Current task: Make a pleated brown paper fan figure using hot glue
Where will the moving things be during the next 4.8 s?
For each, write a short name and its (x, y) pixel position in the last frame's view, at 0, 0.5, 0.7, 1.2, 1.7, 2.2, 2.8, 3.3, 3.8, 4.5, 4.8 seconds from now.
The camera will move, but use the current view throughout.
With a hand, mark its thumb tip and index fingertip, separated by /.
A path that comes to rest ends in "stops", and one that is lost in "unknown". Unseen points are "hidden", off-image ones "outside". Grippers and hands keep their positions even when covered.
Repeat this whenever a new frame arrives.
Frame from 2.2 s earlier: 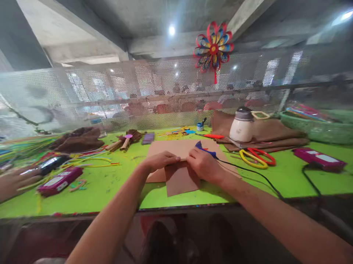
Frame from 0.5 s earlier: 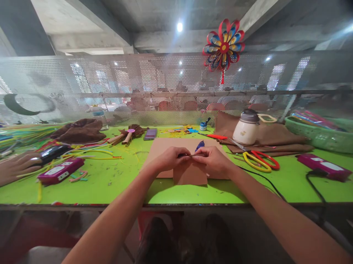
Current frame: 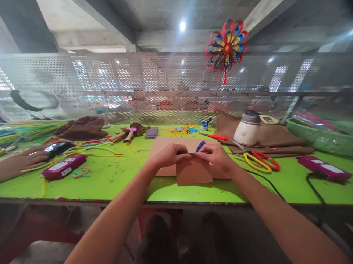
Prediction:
small pleated brown paper sheet: (194, 169) (194, 166) (196, 165) (194, 164) (196, 171) (188, 174) (190, 180) (189, 179) (189, 179) (189, 176) (189, 175)
left hand: (189, 157)/(187, 159) (189, 154)/(185, 157) (187, 154)/(185, 157) (184, 152)/(182, 156) (190, 162)/(191, 163) (185, 146)/(187, 150) (189, 165)/(189, 164) (186, 168)/(187, 166) (187, 168)/(186, 167) (186, 167)/(185, 169) (177, 167)/(184, 169)
right hand: (196, 155)/(198, 159) (201, 150)/(203, 158) (202, 149)/(204, 157) (202, 148)/(202, 154) (202, 167)/(192, 156) (196, 164)/(195, 168) (192, 164)/(192, 168) (191, 167)/(192, 169) (192, 168)/(191, 169) (191, 168)/(192, 169) (195, 168)/(195, 171)

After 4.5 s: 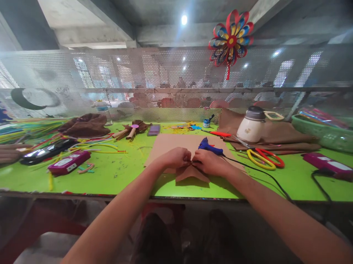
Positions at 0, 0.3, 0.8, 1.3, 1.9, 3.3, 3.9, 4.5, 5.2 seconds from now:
small pleated brown paper sheet: (191, 172) (191, 171) (191, 173) (191, 173) (190, 173) (191, 167) (198, 162) stops
left hand: (188, 163)/(187, 164) (179, 163)/(186, 165) (179, 166)/(189, 163) (178, 163)/(190, 163) (176, 165)/(188, 163) (192, 154)/(192, 158) (195, 153)/(198, 153) (194, 154)/(193, 158) (198, 152)/(198, 153)
right hand: (193, 164)/(194, 165) (197, 163)/(197, 167) (203, 166)/(198, 168) (204, 167)/(198, 167) (201, 165)/(199, 166) (198, 156)/(193, 148) (199, 148)/(199, 150) (202, 146)/(202, 148) (199, 147)/(199, 150)

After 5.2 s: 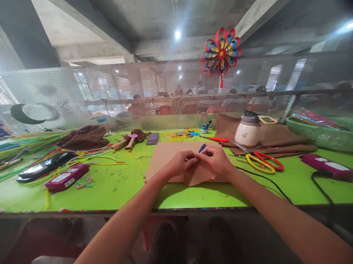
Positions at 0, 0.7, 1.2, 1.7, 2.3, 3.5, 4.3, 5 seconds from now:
small pleated brown paper sheet: (199, 171) (204, 167) (207, 163) (215, 173) (194, 172) (196, 178) stops
left hand: (198, 160)/(198, 161) (196, 160)/(192, 168) (195, 157)/(192, 166) (199, 170)/(200, 177) (179, 143)/(181, 146) (191, 171)/(193, 168) (186, 171)/(189, 169) (182, 173)/(191, 172)
right hand: (199, 155)/(199, 158) (205, 147)/(204, 151) (210, 142)/(210, 147) (211, 168)/(201, 163) (200, 166)/(199, 167) (212, 166)/(200, 163) (203, 170)/(201, 172) (208, 171)/(205, 173)

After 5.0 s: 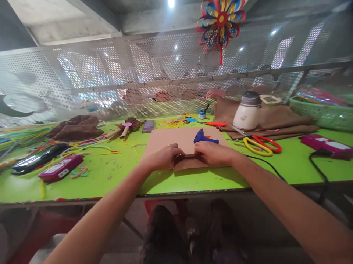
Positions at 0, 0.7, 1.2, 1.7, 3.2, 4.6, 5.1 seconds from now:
small pleated brown paper sheet: (189, 162) (190, 163) (183, 160) (181, 161) (189, 162) (186, 155) (190, 149)
left hand: (175, 160)/(185, 158) (179, 163)/(184, 162) (186, 145)/(178, 153) (184, 150)/(183, 153) (189, 154)/(188, 157) (179, 147)/(173, 154) (179, 145)/(177, 149)
right hand: (202, 157)/(199, 159) (197, 157)/(196, 158) (195, 152)/(194, 153) (189, 152)/(188, 149) (192, 153)/(193, 158) (195, 147)/(202, 152) (198, 147)/(188, 137)

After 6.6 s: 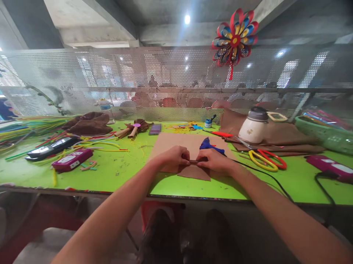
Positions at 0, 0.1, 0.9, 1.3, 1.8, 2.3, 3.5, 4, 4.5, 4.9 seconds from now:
small pleated brown paper sheet: (194, 169) (194, 169) (194, 167) (194, 167) (194, 168) (190, 167) (188, 160) (194, 160) stops
left hand: (189, 165)/(189, 163) (190, 164)/(191, 161) (185, 163)/(189, 163) (178, 162)/(190, 163) (177, 161)/(190, 163) (191, 156)/(189, 161) (191, 155)/(192, 157) (193, 156)/(196, 156) (194, 154)/(198, 153) (194, 153)/(198, 152)
right hand: (198, 165)/(197, 165) (197, 164)/(197, 165) (203, 164)/(200, 165) (209, 164)/(203, 165) (207, 166)/(204, 167) (198, 162)/(198, 165) (199, 154)/(194, 147) (198, 155)/(197, 156) (201, 151)/(199, 152) (201, 150)/(199, 150)

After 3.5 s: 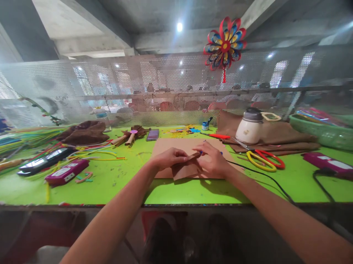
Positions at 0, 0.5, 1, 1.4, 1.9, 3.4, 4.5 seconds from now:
small pleated brown paper sheet: (186, 166) (193, 166) (193, 163) (194, 163) (195, 163) (194, 161) (198, 171)
left hand: (189, 160)/(190, 162) (192, 161)/(194, 161) (192, 159)/(196, 158) (192, 158)/(196, 156) (193, 158)/(197, 157) (191, 157)/(192, 160) (184, 143)/(189, 150)
right hand: (197, 159)/(192, 152) (196, 160)/(196, 161) (199, 156)/(197, 157) (199, 155)/(197, 155) (200, 155)/(197, 155) (205, 143)/(201, 153) (201, 164)/(199, 164)

